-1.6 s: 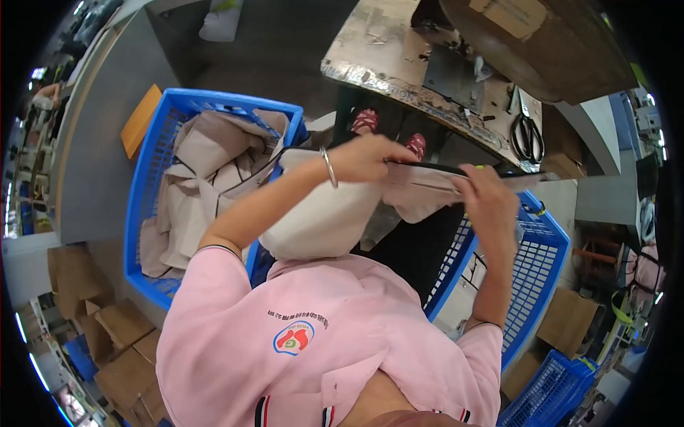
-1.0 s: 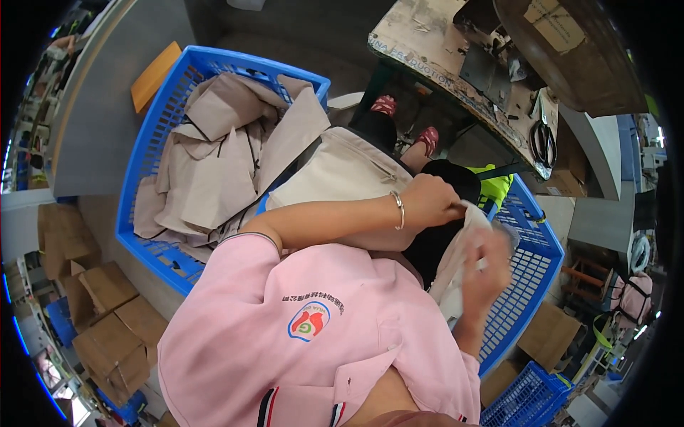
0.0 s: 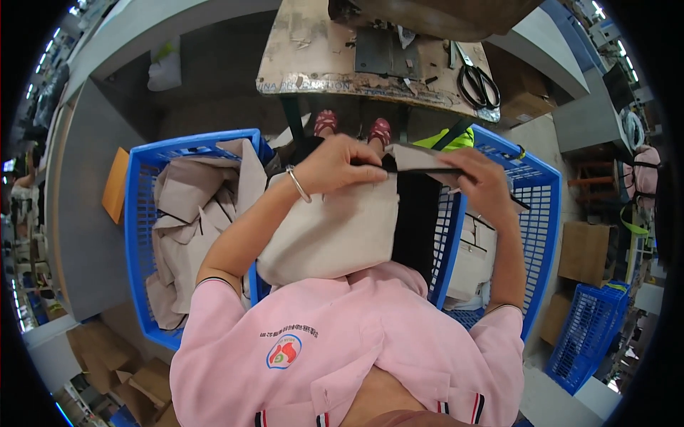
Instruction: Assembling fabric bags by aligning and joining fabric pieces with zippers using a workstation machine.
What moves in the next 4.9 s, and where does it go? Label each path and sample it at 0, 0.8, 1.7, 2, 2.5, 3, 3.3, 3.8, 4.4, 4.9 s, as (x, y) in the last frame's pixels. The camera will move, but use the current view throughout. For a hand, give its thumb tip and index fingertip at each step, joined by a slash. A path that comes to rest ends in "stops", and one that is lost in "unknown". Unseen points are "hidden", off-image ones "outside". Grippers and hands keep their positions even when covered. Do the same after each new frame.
beige zippered fabric panel: (433, 163) (470, 116) (456, 231) hidden hidden hidden hidden hidden hidden hidden
beige zippered fabric panel: (333, 230) (382, 142) (389, 151) (442, 162) (448, 153) (449, 112) (447, 103) (510, 138) hidden hidden
beige zippered fabric panel: (248, 176) (272, 135) (256, 150) (276, 150) (342, 152) (348, 110) (350, 108) (357, 132) (444, 159) (449, 131)
beige zippered fabric panel: hidden hidden hidden hidden hidden hidden hidden (252, 177) (270, 147) (342, 153)
left hand: (382, 181)/(376, 173) (386, 60)/(387, 58) (435, 102)/(424, 93) (437, 142)/(443, 101) (350, 151)/(374, 132) (388, 62)/(392, 68) (382, 54)/(388, 60) (384, 72)/(382, 72) (426, 133)/(424, 94) (379, 132)/(390, 125)
right hand: (460, 176)/(445, 158) (454, 73)/(451, 77) (440, 155)/(428, 143) (402, 147)/(403, 137) (465, 116)/(470, 107) (466, 71)/(471, 74) (462, 62)/(467, 64) (543, 113)/(551, 114) (395, 145)/(392, 134) (466, 89)/(467, 86)

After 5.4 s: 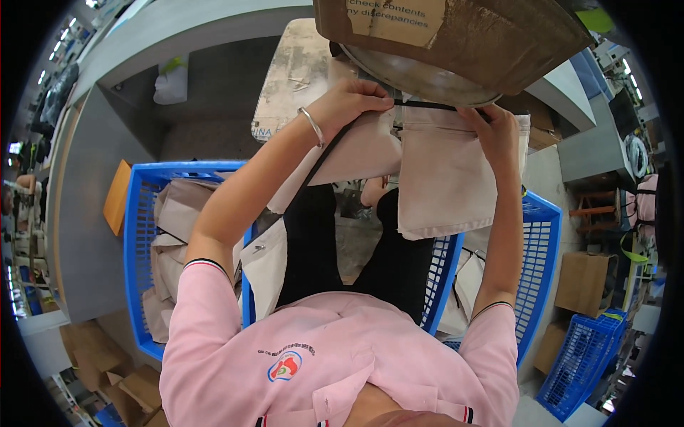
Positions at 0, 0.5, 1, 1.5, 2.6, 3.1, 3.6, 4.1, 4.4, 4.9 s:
beige zippered fabric panel: (353, 152) (355, 147) (420, 206) (452, 184) (481, 152) (464, 309) hidden hidden hidden hidden
beige zippered fabric panel: (264, 262) (266, 267) (275, 281) (322, 262) (383, 194) (391, 217) (409, 229) (391, 230) (399, 234) (452, 192)
beige zippered fabric panel: hidden hidden hidden (237, 206) (238, 149) (232, 190) (255, 204) (234, 276) (275, 288) (328, 227)
left hand: (390, 103)/(392, 107) (370, 83)/(375, 84) (465, 178)/(461, 168) (367, 201)/(367, 197) (380, 98)/(384, 90) (432, 185)/(421, 168) (371, 194)/(365, 193) (294, 289)/(292, 287) (305, 249)/(302, 231) (367, 155)/(357, 137)
right hand: (462, 108)/(468, 109) (497, 113)/(504, 115) (366, 224)/(361, 216) (451, 160)/(457, 155) (489, 110)/(491, 104) (449, 236)/(450, 225) (367, 240)/(373, 236) (380, 235)/(384, 234) (385, 236)/(392, 235) (489, 158)/(496, 158)

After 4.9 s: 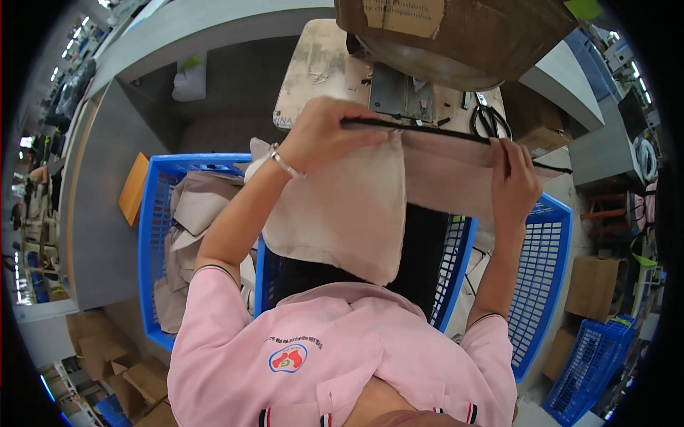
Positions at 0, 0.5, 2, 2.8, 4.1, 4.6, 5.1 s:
beige zippered fabric panel: (460, 176) (469, 149) hidden hidden hidden hidden hidden
beige zippered fabric panel: (342, 208) (350, 176) (392, 233) (403, 274) (416, 235) (427, 228) (460, 153)
beige zippered fabric panel: hidden hidden (299, 231) (317, 196) (302, 276) (321, 247) (348, 184)
beige zippered fabric panel: hidden hidden (243, 205) hidden hidden hidden (284, 236)
left hand: (379, 139)/(370, 124) (390, 102)/(387, 97) (407, 202)/(402, 194) (400, 254)/(405, 253) (363, 242)/(362, 234) (395, 207)/(391, 197) (399, 114)/(396, 113)
right hand: (494, 143)/(500, 144) (490, 105)/(494, 105) (426, 209)/(428, 193) (425, 248)/(429, 234) (390, 242)/(386, 233) (428, 198)/(423, 189) (440, 121)/(441, 113)

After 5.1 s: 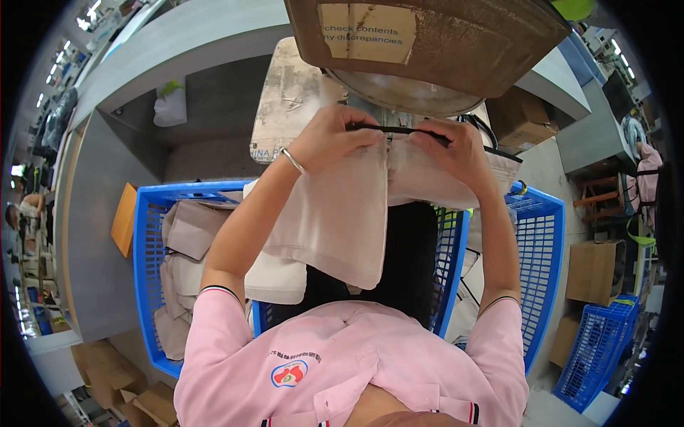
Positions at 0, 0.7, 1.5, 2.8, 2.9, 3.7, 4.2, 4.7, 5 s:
beige zippered fabric panel: (331, 213) (342, 201) (385, 268) (442, 205) (452, 195) (468, 174) hidden hidden hidden
beige zippered fabric panel: (273, 272) (277, 275) (247, 266) (338, 242) (342, 228) (355, 189) (395, 210) (439, 208) (456, 174)
beige zippered fabric panel: hidden hidden hidden (270, 289) (274, 286) (274, 270) (277, 285) (320, 276) (365, 235)
beige zippered fabric panel: hidden hidden hidden hidden hidden hidden hidden (239, 232) (238, 188)
left hand: (378, 137)/(374, 134) (381, 111)/(384, 101) (407, 211)/(404, 201) (381, 165)/(379, 153) (379, 146)/(377, 139) (349, 100)/(351, 94) (423, 174)/(414, 154) (353, 205)/(348, 203) (370, 148)/(367, 134)
right hand: (421, 138)/(422, 129) (427, 115)/(425, 107) (418, 224)/(415, 217) (422, 158)/(427, 151) (419, 142)/(424, 136) (460, 110)/(463, 107) (368, 217)/(364, 207) (437, 163)/(448, 161) (472, 126)/(482, 129)

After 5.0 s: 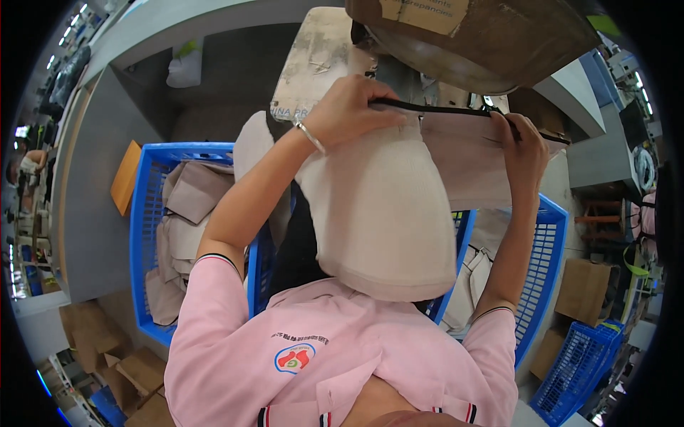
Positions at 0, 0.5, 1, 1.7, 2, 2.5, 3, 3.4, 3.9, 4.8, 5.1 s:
beige zippered fabric panel: (476, 160) (480, 151) (518, 203) hidden hidden hidden hidden hidden hidden hidden hidden
beige zippered fabric panel: (379, 208) (396, 184) (383, 178) (424, 197) (403, 205) (462, 197) (475, 160) (481, 153) (519, 189) hidden hidden
beige zippered fabric panel: (253, 144) (254, 133) (247, 158) (257, 157) (284, 187) (326, 253) (346, 203) (358, 177) (384, 193) (419, 211) (463, 193)
beige zippered fabric panel: hidden hidden hidden hidden hidden hidden (250, 134) (254, 121) (262, 161) (299, 195) (282, 241)
left hand: (396, 121)/(393, 108) (397, 92)/(397, 83) (395, 113)/(385, 103) (428, 165)/(419, 167) (349, 174)/(334, 167) (355, 197)/(352, 179) (405, 118)/(398, 109) (407, 98)/(409, 88) (398, 102)/(389, 97) (347, 187)/(340, 180) (355, 212)/(355, 190)
right hand: (497, 116)/(505, 121) (492, 100)/(499, 103) (569, 160)/(577, 159) (343, 192)/(344, 184) (383, 194)/(392, 192) (437, 157)/(451, 156) (471, 116)/(481, 113) (469, 102)/(478, 100) (552, 152)/(559, 144) (425, 201)/(432, 187) (460, 167)/(468, 152)

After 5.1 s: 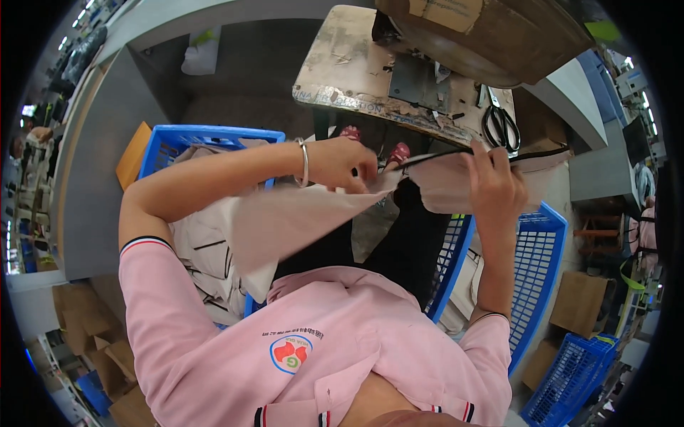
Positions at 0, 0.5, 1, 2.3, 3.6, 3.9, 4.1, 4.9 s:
beige zippered fabric panel: (470, 181) (485, 151) (490, 140) hidden hidden hidden hidden hidden
beige zippered fabric panel: (294, 219) (387, 197) (415, 167) (464, 166) (493, 145) (530, 206) (477, 263) hidden
beige zippered fabric panel: hidden (281, 208) (288, 195) (345, 224) (389, 175) (393, 171) (400, 190) (500, 151)
beige zippered fabric panel: hidden hidden hidden hidden (290, 189) (291, 209) (294, 218) (404, 188)
left hand: (368, 194)/(368, 175) (423, 114)/(416, 109) (426, 93)/(423, 89) (398, 154)/(390, 148) (412, 85)/(412, 80) (410, 89)/(402, 87) (438, 121)/(427, 111) (418, 125)/(412, 118)
right hand: (468, 158)/(476, 144) (496, 120)/(500, 111) (494, 109)/(498, 101) (478, 140)/(487, 141) (509, 103)/(513, 105) (576, 168)/(582, 163) (516, 172)/(518, 153) (483, 114)/(491, 114)

